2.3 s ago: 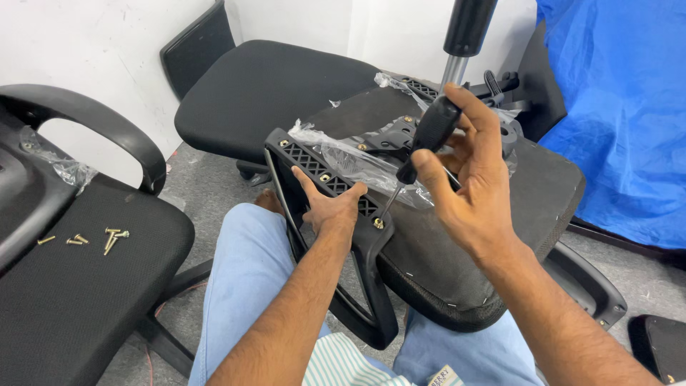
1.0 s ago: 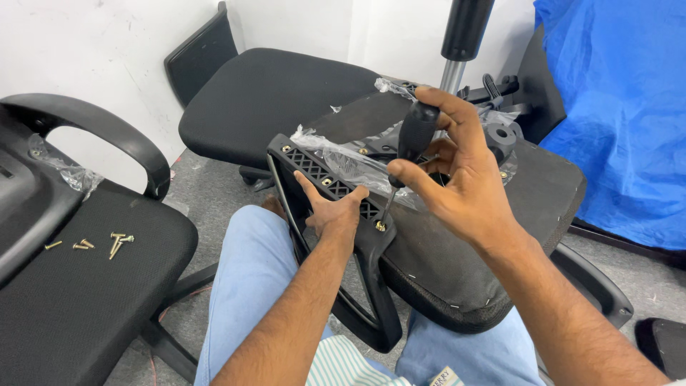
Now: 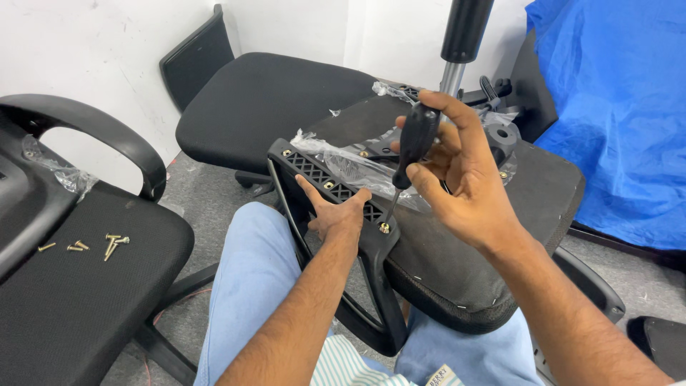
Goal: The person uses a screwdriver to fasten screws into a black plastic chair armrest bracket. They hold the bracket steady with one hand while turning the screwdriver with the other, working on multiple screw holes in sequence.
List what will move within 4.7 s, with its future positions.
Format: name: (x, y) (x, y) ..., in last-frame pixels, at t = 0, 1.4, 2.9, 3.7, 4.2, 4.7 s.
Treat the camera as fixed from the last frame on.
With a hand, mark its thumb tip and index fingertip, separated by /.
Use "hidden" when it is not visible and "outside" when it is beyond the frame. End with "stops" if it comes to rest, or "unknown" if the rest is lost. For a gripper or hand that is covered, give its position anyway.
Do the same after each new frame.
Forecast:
right hand: (404, 169)/(428, 101) (420, 172)/(439, 108) (424, 171)/(425, 112) (403, 167)/(427, 108) (401, 173)/(420, 118) (393, 174)/(414, 113)

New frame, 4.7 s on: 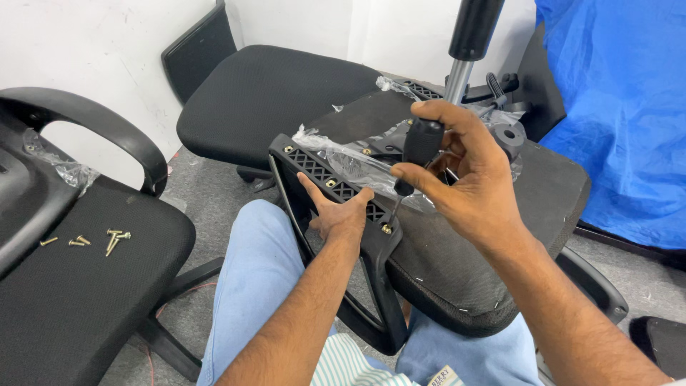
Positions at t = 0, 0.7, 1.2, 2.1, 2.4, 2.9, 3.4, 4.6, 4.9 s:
right hand: (397, 174)/(419, 111) (418, 176)/(428, 106) (426, 178)/(430, 113) (403, 166)/(432, 107) (409, 165)/(428, 104) (410, 164)/(446, 112) (410, 159)/(450, 113) (407, 164)/(425, 112) (425, 170)/(434, 114)

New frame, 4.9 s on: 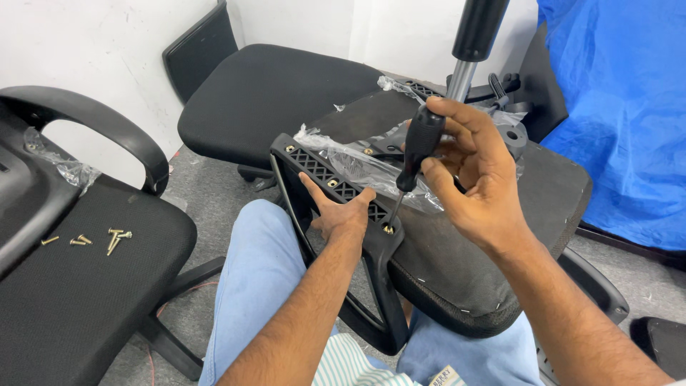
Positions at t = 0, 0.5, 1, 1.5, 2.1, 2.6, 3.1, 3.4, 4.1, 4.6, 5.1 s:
right hand: (430, 171)/(439, 115) (418, 173)/(430, 113) (419, 174)/(429, 111) (422, 168)/(426, 105) (415, 162)/(429, 102) (413, 155)/(433, 101) (411, 160)/(424, 106) (425, 162)/(432, 109) (405, 161)/(441, 110) (414, 159)/(425, 105) (408, 163)/(426, 111)

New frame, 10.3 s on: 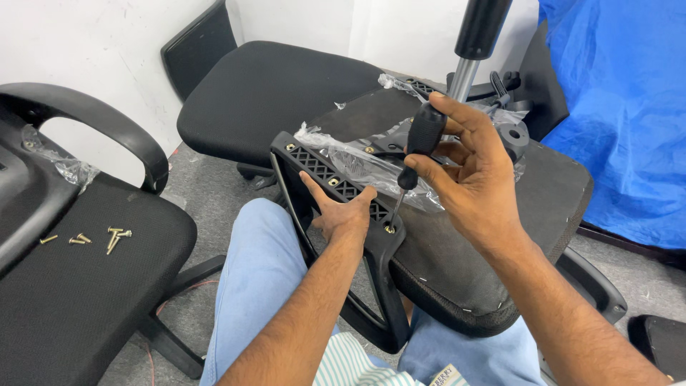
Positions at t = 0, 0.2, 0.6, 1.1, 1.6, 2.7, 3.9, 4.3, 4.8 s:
black-handled screwdriver: (417, 154) (425, 157) (417, 156) (415, 156) (415, 157) (415, 159) (403, 158) (419, 157) (417, 155)
right hand: (408, 163)/(433, 103) (406, 161)/(448, 109) (408, 162)/(430, 107) (409, 164)/(430, 106) (412, 166)/(431, 106) (428, 163)/(432, 109) (405, 164)/(410, 113) (408, 160)/(437, 109) (419, 155)/(434, 102)

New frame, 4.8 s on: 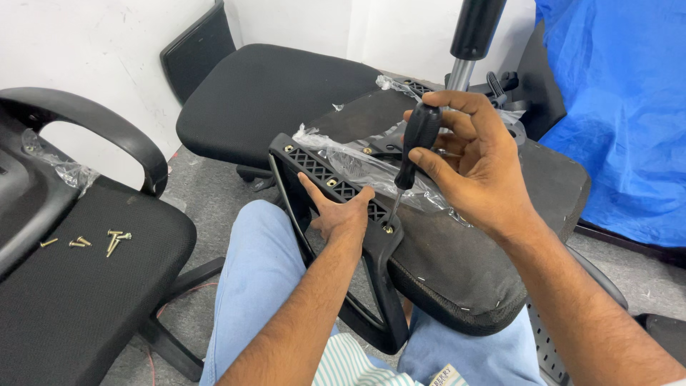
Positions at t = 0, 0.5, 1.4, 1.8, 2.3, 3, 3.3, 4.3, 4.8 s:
black-handled screwdriver: (414, 154) (413, 156) (410, 154) (415, 154) (409, 153) (403, 153) stops
right hand: (416, 154)/(430, 101) (408, 159)/(429, 108) (401, 156)/(426, 104) (413, 140)/(430, 97) (402, 147)/(415, 98) (398, 149)/(404, 97) (404, 148)/(406, 96) (393, 149)/(399, 99) (399, 148)/(401, 96)

